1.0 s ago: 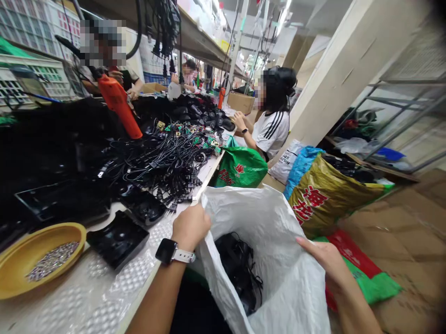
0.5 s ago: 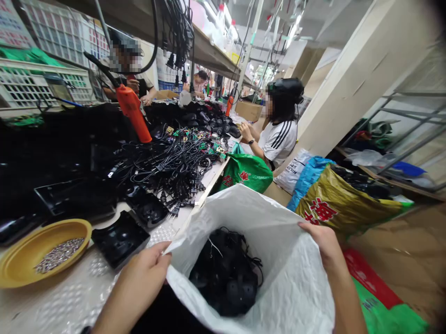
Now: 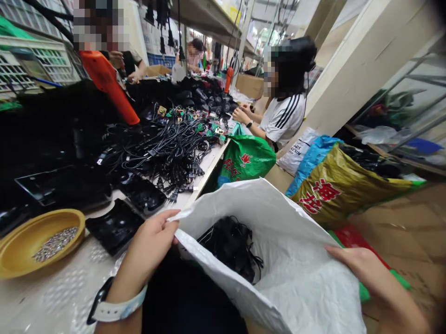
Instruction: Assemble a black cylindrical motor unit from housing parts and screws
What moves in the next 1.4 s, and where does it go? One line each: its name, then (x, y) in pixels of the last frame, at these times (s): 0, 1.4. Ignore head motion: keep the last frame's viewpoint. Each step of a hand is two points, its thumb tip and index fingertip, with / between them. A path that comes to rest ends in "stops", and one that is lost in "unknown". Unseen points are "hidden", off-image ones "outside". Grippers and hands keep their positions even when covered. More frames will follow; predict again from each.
white woven sack: (268, 260) (278, 294)
right hand: (322, 247)/(334, 267) (318, 255)/(327, 274)

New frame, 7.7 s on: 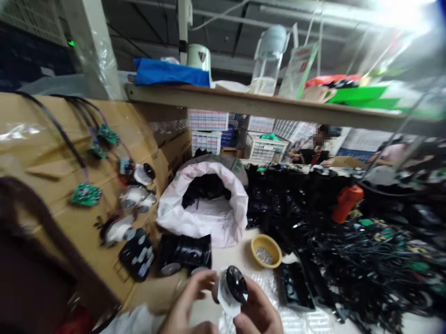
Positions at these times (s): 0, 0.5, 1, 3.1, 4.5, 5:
motor module with wired circuit board: (231, 289) hidden hidden (202, 318) (176, 294) (182, 299)
black housing half with honeycomb lens: (198, 252) hidden hidden (180, 301) (179, 287) (184, 297)

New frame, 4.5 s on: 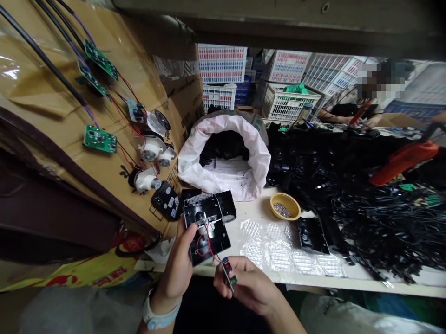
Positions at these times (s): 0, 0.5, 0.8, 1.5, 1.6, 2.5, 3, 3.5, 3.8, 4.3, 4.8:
motor module with wired circuit board: (204, 232) (211, 236) (218, 244) (219, 246) (219, 245) (225, 244) (213, 236) (211, 233) (211, 232) (216, 229) (220, 230)
black housing half with honeycomb lens: (206, 227) (212, 234) (217, 242) (219, 242) (219, 241) (225, 241) (214, 233) (212, 229) (210, 228) (215, 225) (217, 228)
left hand: (190, 222)/(192, 208) (194, 237)/(201, 214) (213, 236)/(213, 213) (216, 235)/(214, 215) (216, 234)/(215, 216) (221, 251)/(215, 222) (213, 248)/(206, 221) unknown
right hand: (228, 270)/(217, 283) (253, 273)/(246, 279) (253, 273)/(231, 261) (248, 271)/(222, 261) (246, 266)/(223, 257) (228, 263)/(225, 269) (243, 258)/(238, 240) (249, 250)/(239, 241) (239, 250)/(226, 244) (235, 239)/(231, 243) (236, 241)/(233, 246)

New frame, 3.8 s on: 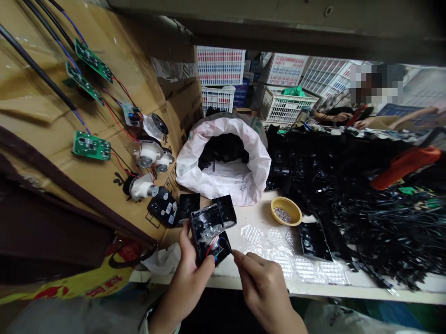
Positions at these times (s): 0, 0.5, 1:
motor module with wired circuit board: (212, 241) (217, 238) (221, 240)
left hand: (209, 246)/(190, 219) (215, 249)/(190, 222) (220, 251)/(196, 224)
right hand: (241, 261)/(227, 254) (237, 250)/(232, 252) (238, 252)/(235, 257)

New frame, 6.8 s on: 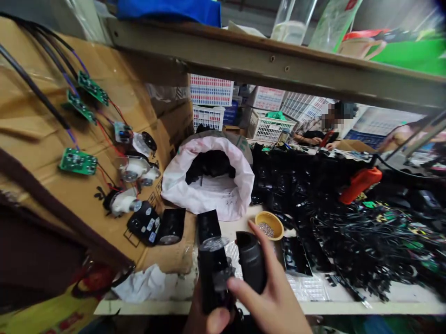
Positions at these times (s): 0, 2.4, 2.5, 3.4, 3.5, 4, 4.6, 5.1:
black housing half with honeycomb lens: hidden (221, 290) (222, 292) (221, 295) (221, 296) (220, 298) (222, 296) (216, 300)
black housing cover half: (252, 261) (248, 291) (251, 292) (248, 290) (247, 291) (246, 290) (246, 290) (238, 305)

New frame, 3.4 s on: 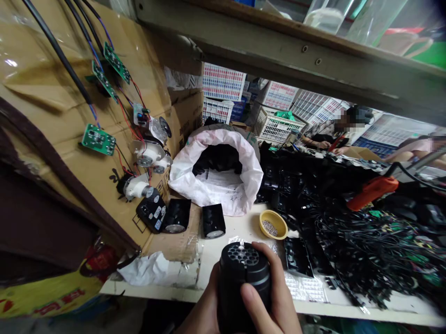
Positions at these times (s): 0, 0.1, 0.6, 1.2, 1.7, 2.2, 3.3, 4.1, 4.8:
black housing half with honeycomb lens: (231, 288) (231, 289) (232, 291) (233, 289) (228, 293) (251, 319) (229, 318) (213, 281) (213, 276)
black housing cover half: (259, 286) (258, 286) (259, 286) (258, 285) (250, 300) (285, 326) (252, 319) (229, 282) (227, 275)
left hand: (228, 253)/(267, 264) (231, 255)/(268, 266) (232, 255)/(256, 251) (232, 259)/(258, 261) (249, 291)/(255, 266) (244, 291)/(235, 293) (243, 311)/(247, 283) (221, 280)/(229, 264) (221, 272)/(217, 239)
right hand: (247, 278)/(253, 247) (244, 276)/(249, 246) (245, 276)/(250, 249) (245, 271)/(250, 250) (263, 303)/(255, 247) (281, 250)/(252, 250) outside/(234, 301) (265, 220)/(269, 224) (265, 222)/(268, 225)

